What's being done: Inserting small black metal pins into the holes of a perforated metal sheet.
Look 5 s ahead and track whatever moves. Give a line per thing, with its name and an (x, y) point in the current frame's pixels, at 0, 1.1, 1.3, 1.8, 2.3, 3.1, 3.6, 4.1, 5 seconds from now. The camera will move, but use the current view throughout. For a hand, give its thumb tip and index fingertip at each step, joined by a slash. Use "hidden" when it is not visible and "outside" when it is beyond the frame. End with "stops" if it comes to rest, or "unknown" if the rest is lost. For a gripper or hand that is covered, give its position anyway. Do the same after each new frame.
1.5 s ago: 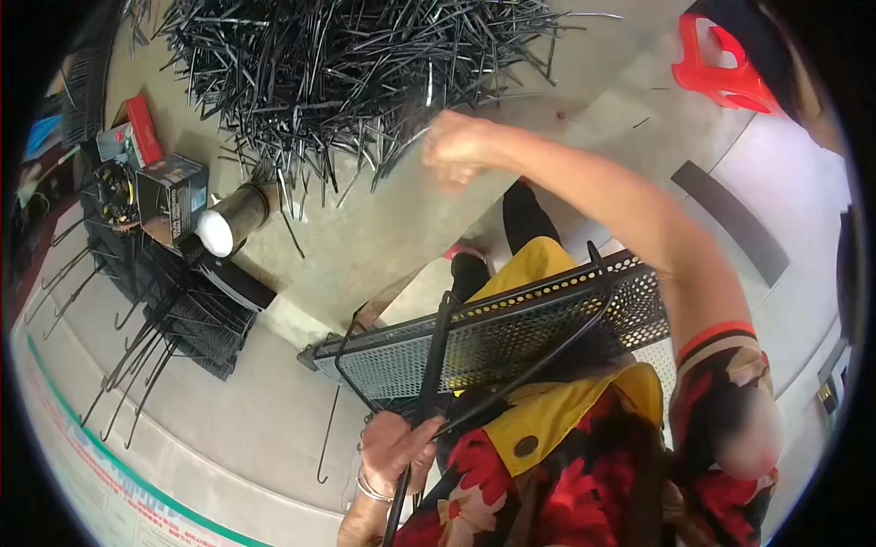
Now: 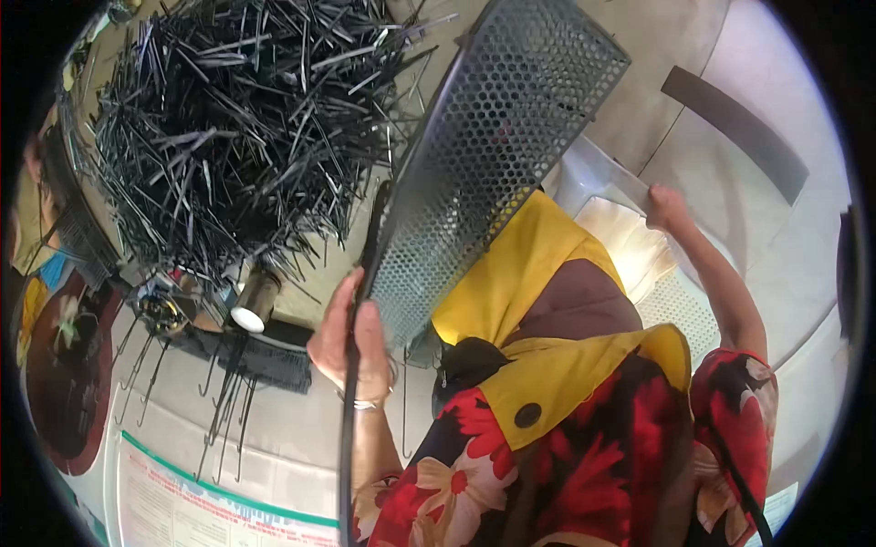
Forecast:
black metal mesh rack with long hook: (472, 171) (380, 268) stops
white plastic armchair: (637, 267) (693, 221) (686, 215) (479, 332) (471, 291) stops
left hand: (362, 307)/(347, 278) (489, 337)/(491, 343) (478, 339)/(478, 348) (451, 331)/(456, 330) (377, 330)/(385, 327) (266, 333)/(268, 333) (300, 320)/(296, 314) (266, 329)/(265, 329) (274, 338)/(271, 337)
right hand: (651, 215)/(650, 201) (671, 176)/(675, 160) (650, 168)/(656, 147) (628, 139)/(620, 101) (602, 26)/(599, 9) (652, 70)/(657, 68) (672, 37)/(680, 40) (657, 51)/(664, 45) (682, 15)/(683, 11)

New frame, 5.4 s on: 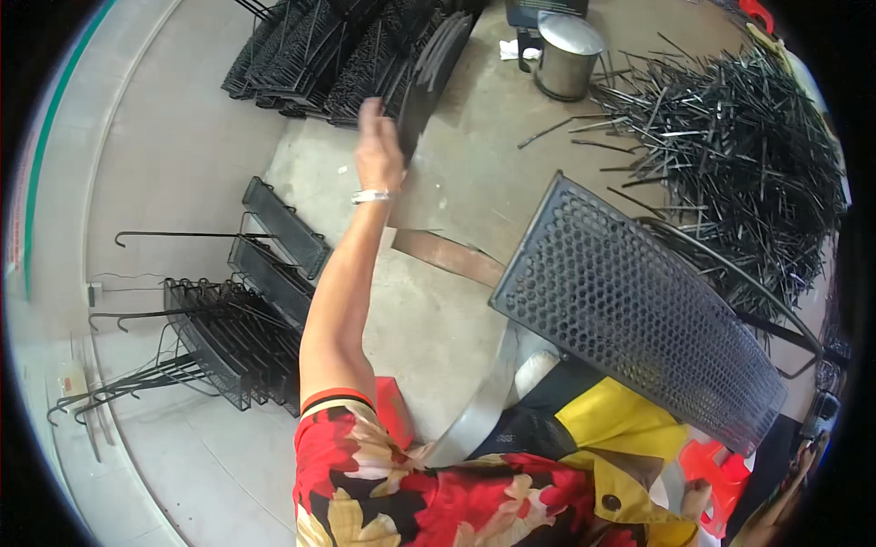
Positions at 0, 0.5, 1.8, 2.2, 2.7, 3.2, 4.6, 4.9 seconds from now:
black metal mesh rack with long hook: (637, 312) (637, 312) (637, 312) (637, 312) (637, 312) (637, 312) (684, 342) (681, 353)
grey perforated sheet: (408, 130) (417, 151) (376, 388) (421, 304) (706, 492) (677, 495) (698, 416) (698, 412)
left hand: (389, 125)/(377, 105) (411, 150)/(410, 148) (346, 399)/(366, 400) (354, 346)/(352, 326) (677, 462)/(657, 441) (703, 510)/(715, 482) (775, 339)/(772, 297) (772, 352)/(769, 312)
right hand: (688, 483)/(693, 479) (694, 482)/(694, 485) (408, 411)/(397, 403) (499, 510)/(492, 490) (685, 539)/(704, 508) (694, 530)/(695, 510) (699, 511)/(701, 502) (709, 495)/(710, 485)

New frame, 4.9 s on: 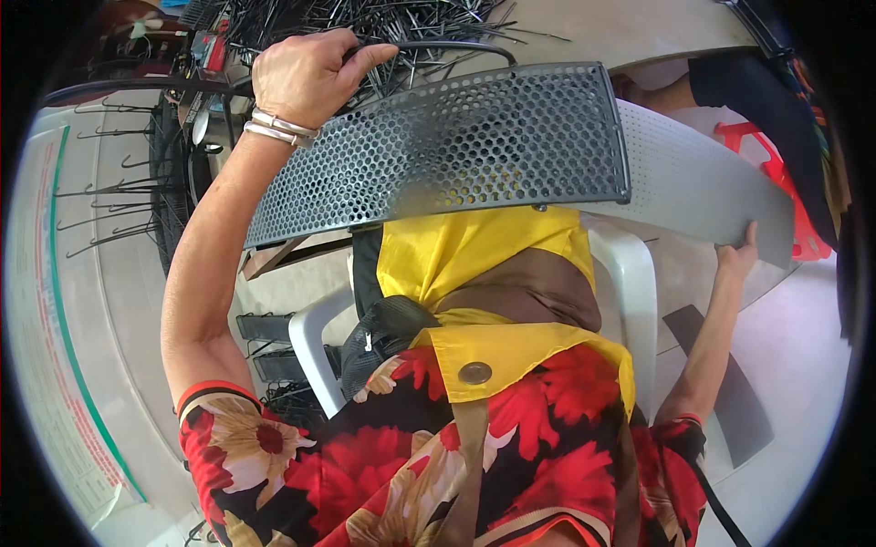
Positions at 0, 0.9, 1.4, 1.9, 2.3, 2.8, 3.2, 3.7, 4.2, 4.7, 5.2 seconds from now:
black metal mesh rack with long hook: (435, 150) (433, 151) (435, 151) (438, 165) (428, 152) (421, 168) (415, 149) (426, 152) (428, 148) (429, 152) (406, 170)
grey perforated sheet: (643, 161) (657, 159) (646, 161) (642, 171) (656, 144) (653, 135) (667, 119) (681, 121) (681, 112) (669, 106) (660, 99)
left hand: (394, 56)/(340, 64) (391, 47)/(348, 50) (387, 50)/(339, 61) (385, 58)/(343, 63) (401, 38)/(349, 56) (413, 61)/(366, 74) (407, 34)/(356, 48) (404, 31)/(359, 52) (396, 29)/(351, 49) (403, 32)/(353, 51) (377, 95)/(355, 94)
right hand: (753, 221)/(747, 211) (757, 206)/(752, 194) (746, 215)/(742, 201) (743, 195)/(739, 187) (668, 165)/(664, 161) (649, 158)/(649, 144) (641, 177)/(649, 142) (656, 147)/(654, 138) (662, 140)/(659, 134) (660, 131)/(648, 125) (659, 134)/(652, 130)

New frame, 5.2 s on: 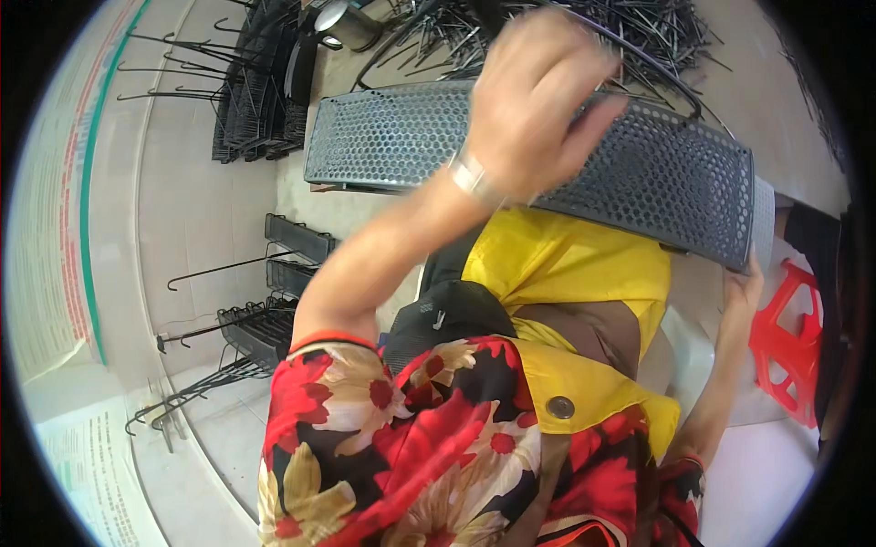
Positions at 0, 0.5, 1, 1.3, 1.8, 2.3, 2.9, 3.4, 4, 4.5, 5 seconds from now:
black metal mesh rack with long hook: (547, 167) (531, 147) (556, 149) (543, 159) (590, 150) (592, 161) (577, 160) (568, 147) (570, 138) (584, 156) (587, 173)
grey perforated sheet: (761, 219) (532, 151) (556, 149) (543, 159) (590, 150) (592, 161) (577, 160) (568, 147) (570, 138) (584, 156) (587, 173)
left hand: (611, 105)/(597, 90) (416, 182)/(449, 178) (343, 205)/(365, 206) (331, 168)/(346, 168) (374, 151)/(384, 158) (358, 159)/(369, 161) (361, 142)/(379, 146) (362, 124)/(386, 131) (367, 115)/(387, 123) (366, 130)/(382, 139) outside
right hand: (746, 247)/(741, 240) (773, 230)/(770, 233) (760, 212)/(753, 206) (758, 194)/(740, 209) (785, 196)/(770, 211) (783, 203)/(765, 209) (784, 231)/(775, 230) (790, 220)/(782, 220) (770, 228)/(759, 227) (762, 214)/(751, 211) (771, 280)/(763, 278)

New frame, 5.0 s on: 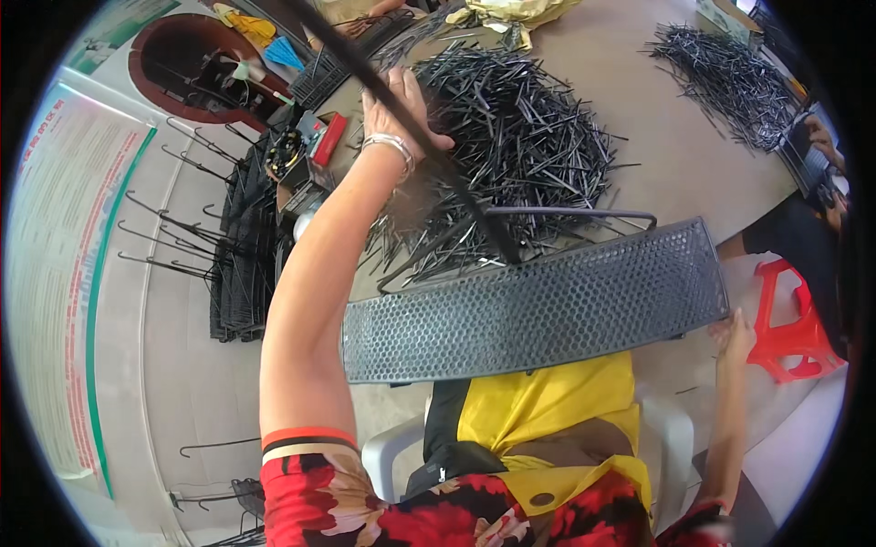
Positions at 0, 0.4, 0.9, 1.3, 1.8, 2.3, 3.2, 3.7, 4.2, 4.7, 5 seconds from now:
bunch of thin black ties: hidden (433, 92) (450, 101) (438, 105) (366, 95) (424, 145) (430, 131) (434, 153) (412, 141) (395, 158) (336, 225)
left hand: (441, 139)/(408, 70) (443, 148)/(432, 92) (439, 139)/(444, 89) (441, 130)/(417, 85) (375, 75)/(356, 82) (401, 121)/(413, 118) (434, 124)/(450, 133) (408, 118)/(413, 119) (417, 129)/(443, 134) (351, 128)/(357, 122) (294, 173)/(306, 167)
right hand: (738, 307)/(731, 309) (700, 334)/(701, 325) (683, 331)/(679, 326) (731, 328)/(727, 330) (527, 83)/(539, 85) (447, 197)/(427, 123) (465, 186)/(437, 144) (497, 125)/(506, 125) (441, 161)/(443, 162) (582, 103)/(580, 96) (547, 303)/(541, 285)

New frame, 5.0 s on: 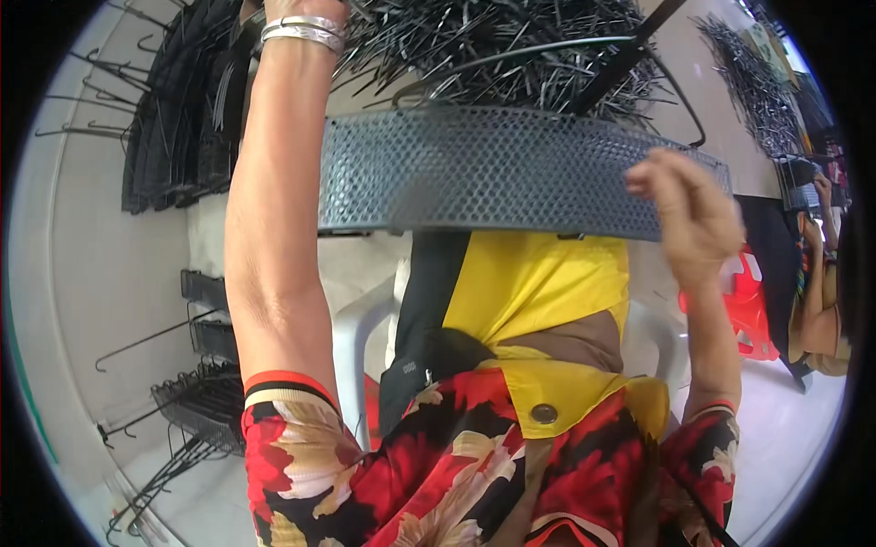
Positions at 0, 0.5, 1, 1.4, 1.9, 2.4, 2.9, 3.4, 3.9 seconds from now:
bunch of thin black ties: (349, 16) (373, 181) (384, 225) (389, 222) (394, 224) stops
left hand: outside (377, 160)/(405, 153) (411, 226)/(414, 210) (418, 227)/(420, 213) (423, 234)/(426, 216) (422, 233)/(417, 203) (430, 239)/(427, 213) (429, 240)/(433, 223) (426, 241)/(428, 218)
right hand: (664, 168)/(660, 148) (491, 128)/(476, 120) (439, 162)/(441, 165) (431, 61)/(430, 66) (344, 91)/(355, 86) (420, 134)/(439, 148) (407, 78)/(408, 75) (362, 88)/(357, 76) (354, 107)/(365, 93)

